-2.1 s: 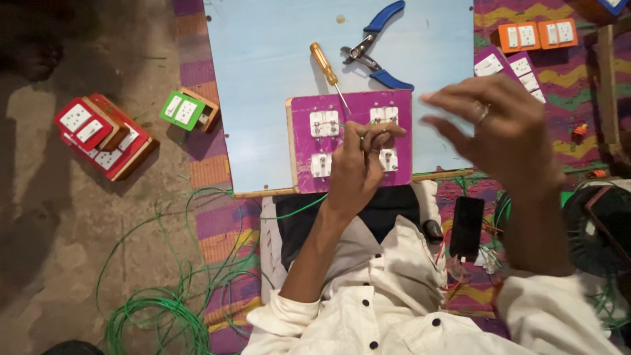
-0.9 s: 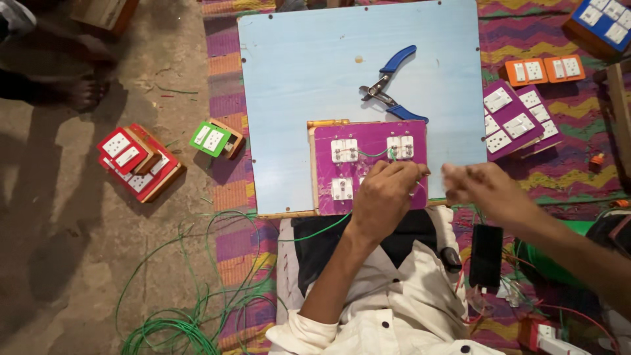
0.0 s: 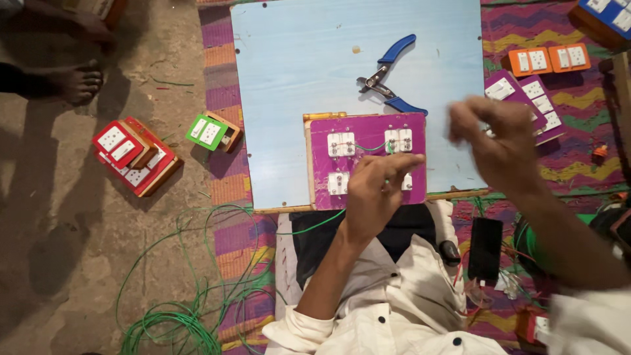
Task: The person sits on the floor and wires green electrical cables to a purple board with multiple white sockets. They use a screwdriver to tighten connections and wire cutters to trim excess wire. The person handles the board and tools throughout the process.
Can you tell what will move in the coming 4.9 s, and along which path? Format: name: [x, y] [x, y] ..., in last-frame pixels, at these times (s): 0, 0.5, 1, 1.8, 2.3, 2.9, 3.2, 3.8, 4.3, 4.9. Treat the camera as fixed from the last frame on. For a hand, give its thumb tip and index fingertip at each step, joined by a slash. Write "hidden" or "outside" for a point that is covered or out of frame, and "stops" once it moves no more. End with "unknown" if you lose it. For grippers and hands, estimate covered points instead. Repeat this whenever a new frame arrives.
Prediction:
yellow-handled screwdriver: [317, 116] [342, 88] [418, 180] [424, 184] [410, 174] [428, 187] [427, 186] [402, 182] [395, 179] [389, 181]
green electrical wire: [330, 218] [249, 218] [386, 161] [384, 162] [383, 160] [394, 158] stops
left hand: [407, 168]/[401, 170] [308, 182]/[281, 208] [364, 187]/[346, 195] [366, 183]/[352, 188] [393, 173]/[372, 173] [385, 187]/[378, 178] [385, 188]/[376, 177] [369, 192]/[362, 179] [371, 193]/[363, 180] [375, 199]/[359, 185]
right hand: [455, 106]/[449, 132] [361, 100]/[334, 87] [401, 179]/[400, 173] [404, 181]/[402, 168] [389, 174]/[383, 171] [400, 178]/[407, 163] [398, 179]/[406, 161] [397, 185]/[393, 171] [390, 185]/[389, 173] [391, 192]/[410, 178]

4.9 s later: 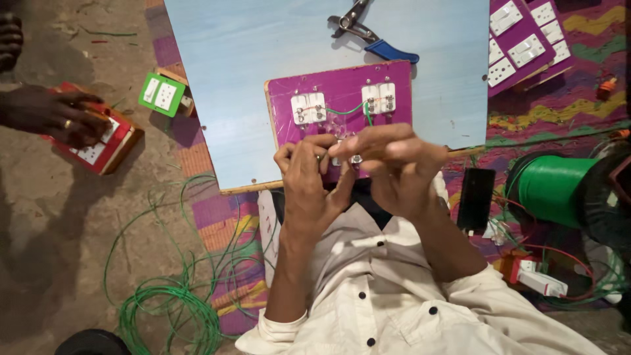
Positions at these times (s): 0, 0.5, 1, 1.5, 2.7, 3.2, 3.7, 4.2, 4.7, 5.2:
purple board with white sockets: [341, 122] [344, 113] [345, 113] [349, 114] [344, 109] [345, 109] [346, 108] [347, 112] [341, 116] [341, 112]
left hand: [353, 165]/[333, 151] [354, 176]/[342, 150] [351, 175]/[348, 149] [359, 171]/[340, 152] [362, 154]/[348, 148] [368, 163]/[345, 149] [363, 159]/[347, 145] [371, 159]/[346, 151] [382, 157]/[371, 142] [381, 169]/[364, 146]
right hand: [368, 162]/[388, 147] [356, 178]/[341, 165] [353, 181]/[351, 161] [361, 172]/[348, 147] [386, 165]/[385, 153] [368, 173]/[369, 153] [375, 169]/[366, 153] [393, 174]/[420, 149] [434, 160]/[442, 145] [396, 179]/[407, 162]

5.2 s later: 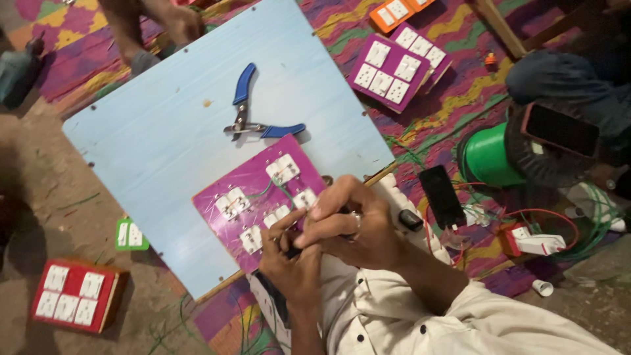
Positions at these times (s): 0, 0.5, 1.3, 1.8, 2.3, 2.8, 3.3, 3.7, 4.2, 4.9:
yellow-handled screwdriver: hidden hidden [293, 231] hidden hidden hidden hidden [306, 201] [213, 193] [213, 193]
blue-handled wire cutters: [249, 117] [249, 117] [249, 117] [249, 117] [249, 117] [249, 117] [249, 117] [249, 117] [262, 102] [328, 254]
green electrical wire: [290, 197] [294, 193] [293, 198] [292, 196] [289, 199] [289, 199] [288, 200] [288, 198] [282, 206] [292, 243]
left hand: [319, 230]/[295, 220] [297, 243]/[295, 236] [310, 237]/[302, 221] [312, 236]/[297, 211] [315, 233]/[301, 208] [309, 231]/[297, 214] [314, 227]/[299, 215] [313, 219]/[304, 214] [318, 219]/[302, 221] [291, 254]/[279, 252]
right hand: [308, 248]/[304, 235] [316, 240]/[308, 247] [318, 242]/[313, 240] [321, 220]/[308, 225] [315, 244]/[307, 230] [340, 237]/[317, 247] [327, 231]/[309, 230] [349, 180]/[348, 164] [264, 131]/[240, 88] [332, 270]/[324, 262]

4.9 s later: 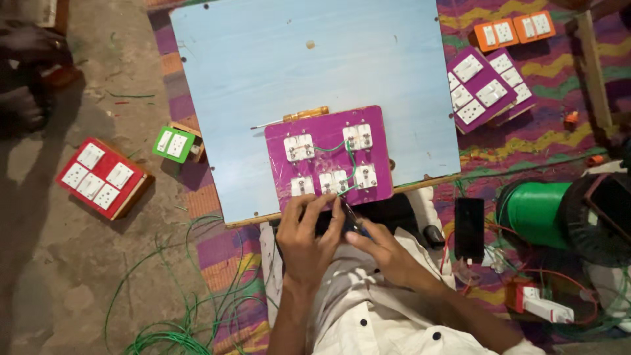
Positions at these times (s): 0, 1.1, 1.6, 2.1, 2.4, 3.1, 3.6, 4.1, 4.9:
yellow-handled screwdriver: [295, 116] [295, 116] [295, 116] [295, 116] [295, 116] [296, 110] [442, 130] [389, 193] [394, 185]
blue-handled wire cutters: [355, 222] [373, 239] [393, 196] [398, 189] [400, 190] [308, 64] stops
green electrical wire: [342, 192] [356, 228] [343, 193] [357, 182] [358, 183] [331, 191] [326, 189] [329, 184] [326, 182]
left hand: [335, 202]/[328, 194] [360, 236]/[338, 246] [352, 186]/[352, 178] [370, 189]/[358, 173] [385, 189]/[358, 175] [355, 182]/[343, 184] [351, 177]/[334, 183] [340, 180]/[337, 174] [341, 185]/[335, 172]
right hand: [355, 237]/[344, 229] [362, 245]/[364, 232] [381, 202]/[396, 172] [397, 198]/[403, 171] [396, 209]/[402, 183] [310, 110]/[304, 101] [427, 131]/[418, 113] [361, 182]/[359, 168] [365, 185]/[368, 148]

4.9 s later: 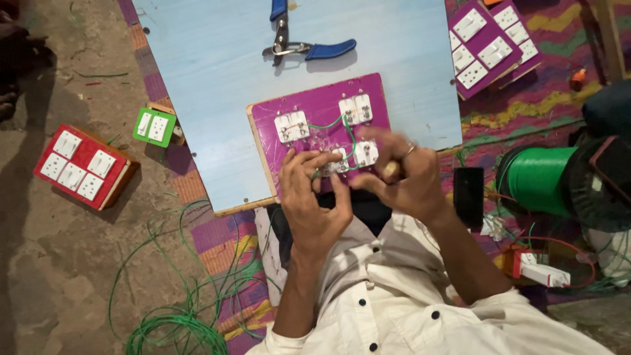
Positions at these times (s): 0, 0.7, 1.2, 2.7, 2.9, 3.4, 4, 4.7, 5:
yellow-handled screwdriver: [391, 172] [367, 171] [383, 173] [358, 188] [377, 188] [351, 182] [336, 196] [323, 187] [316, 185]
green electrical wire: [319, 173] [320, 179] [320, 183] [321, 188] [316, 181] [313, 191] [269, 222] [264, 236] [268, 231]
left hand: [335, 175]/[328, 162] [349, 173]/[333, 172] [347, 175]/[339, 167] [349, 183]/[321, 192] [348, 181]/[318, 190] [333, 179]/[318, 191] [322, 210]/[322, 185] [326, 196]/[322, 172] [324, 189]/[320, 171]
right hand: [361, 173]/[362, 134] [383, 179]/[378, 174] [369, 196]/[377, 175] [373, 193]/[370, 177] [377, 184]/[398, 159] [341, 203]/[349, 174] [343, 215]/[344, 214] [350, 198]/[348, 193] [343, 180]/[341, 182]

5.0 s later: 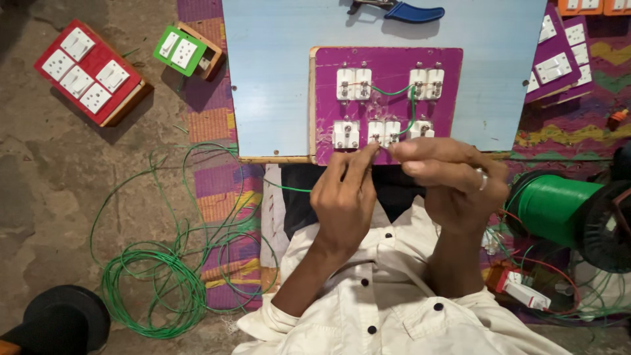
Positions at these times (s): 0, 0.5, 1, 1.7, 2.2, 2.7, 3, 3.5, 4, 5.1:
yellow-handled screwdriver: [394, 151] hidden hidden [538, 19] [342, 37] stops
blue-handled wire cutters: [383, 5] [383, 5] [383, 5] [383, 5] outside [400, 197] [334, 180] [361, 198] [387, 198] [467, 141]
green electrical wire: [299, 190] hidden hidden hidden [294, 177] [350, 146] [328, 152] [336, 183] [336, 156] [350, 152]
left hand: [367, 160]/[373, 140] [378, 155]/[377, 141] [374, 166]/[377, 138] [386, 151]/[378, 140] [360, 155]/[360, 139] [312, 175]/[333, 138] [319, 159]/[294, 134] [332, 185]/[321, 171] [337, 163]/[317, 180] [402, 165]/[350, 157]
right hand: [415, 154]/[412, 155] [395, 180]/[403, 160] [404, 174]/[415, 153] [509, 42]/[553, 33] [388, 13]/outside [413, 195]/[379, 203] [330, 196]/[323, 183] [363, 209]/[372, 182] [375, 200]/[391, 179] [436, 160]/[440, 117]

